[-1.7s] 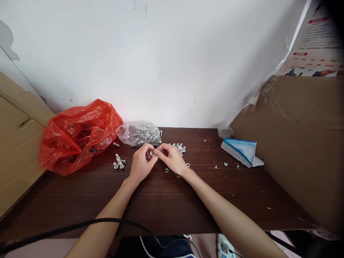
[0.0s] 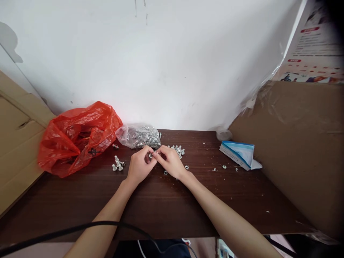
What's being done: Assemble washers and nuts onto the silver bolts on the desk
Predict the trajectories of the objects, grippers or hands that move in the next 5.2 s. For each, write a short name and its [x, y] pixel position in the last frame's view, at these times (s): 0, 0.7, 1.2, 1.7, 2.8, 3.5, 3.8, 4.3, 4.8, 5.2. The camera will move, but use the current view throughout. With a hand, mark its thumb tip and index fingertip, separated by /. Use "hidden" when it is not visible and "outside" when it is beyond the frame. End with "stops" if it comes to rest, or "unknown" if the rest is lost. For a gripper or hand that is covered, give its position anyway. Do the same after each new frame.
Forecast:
right hand: [154, 153]/[157, 159] [153, 152]/[155, 158] [154, 152]/[154, 156] [155, 152]/[156, 158] [156, 155]/[155, 152] [154, 154]/[154, 153] [157, 148]/[157, 157] [155, 149]/[156, 157] [154, 153]/[161, 162] [155, 153]/[162, 162]

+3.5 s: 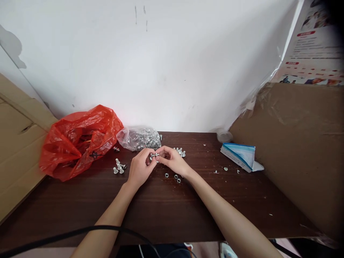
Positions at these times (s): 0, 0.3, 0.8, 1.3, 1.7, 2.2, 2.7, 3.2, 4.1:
right hand: [155, 157]/[155, 156] [158, 151]/[158, 160] [156, 152]/[157, 160] [155, 156]/[162, 165] [156, 156]/[163, 165] [157, 158]/[161, 158] [160, 158]/[161, 157] [160, 160]/[161, 155] [159, 157]/[162, 154]

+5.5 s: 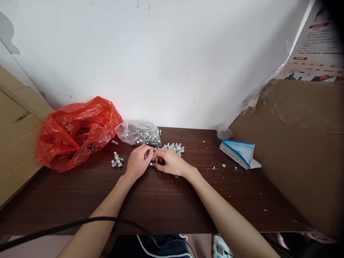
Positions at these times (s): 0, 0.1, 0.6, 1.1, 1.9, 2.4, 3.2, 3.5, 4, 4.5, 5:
small silver nut: [152, 164] [152, 164] [156, 154] [156, 153] stops
right hand: [157, 164]/[155, 163] [158, 164]/[156, 163] [161, 158]/[156, 155] [159, 153]/[157, 152] [154, 150]/[158, 155] [155, 150]/[158, 153] [156, 152]/[157, 153] [156, 148]/[158, 154] [158, 147]/[158, 151] [156, 149]/[160, 154] [157, 151]/[156, 151]

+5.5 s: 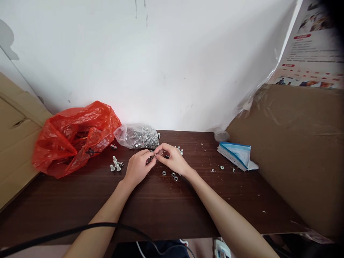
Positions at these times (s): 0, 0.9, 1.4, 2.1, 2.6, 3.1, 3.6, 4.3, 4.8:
left hand: [154, 158]/[155, 160] [154, 157]/[157, 156] [151, 153]/[155, 152] [152, 154]/[156, 151] [155, 156]/[158, 152] [154, 154]/[156, 149] stops
right hand: [157, 155]/[155, 155] [155, 156]/[154, 154] [153, 153]/[149, 150] [154, 153]/[150, 150] [158, 154]/[155, 150] [156, 153]/[157, 154] [158, 155]/[158, 152] [160, 156]/[159, 149] [157, 154]/[159, 153]

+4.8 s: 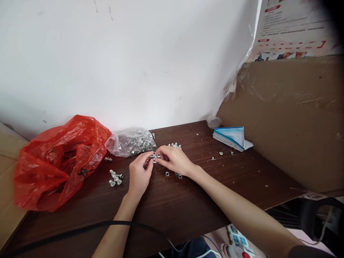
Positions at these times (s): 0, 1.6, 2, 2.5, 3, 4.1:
right hand: [157, 159]/[157, 157] [158, 159]/[158, 162] [159, 157]/[158, 161] [158, 156]/[158, 157] [160, 152]/[158, 154] [156, 158]/[155, 158]

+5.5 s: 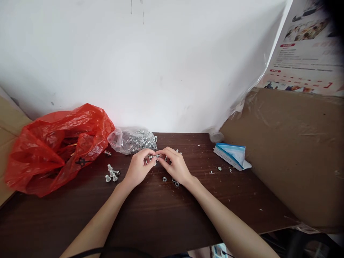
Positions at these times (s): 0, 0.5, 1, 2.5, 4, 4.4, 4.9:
right hand: [160, 158]/[155, 155] [158, 157]/[160, 164] [156, 161]/[159, 161] [160, 154]/[164, 162] [161, 155]/[165, 164] stops

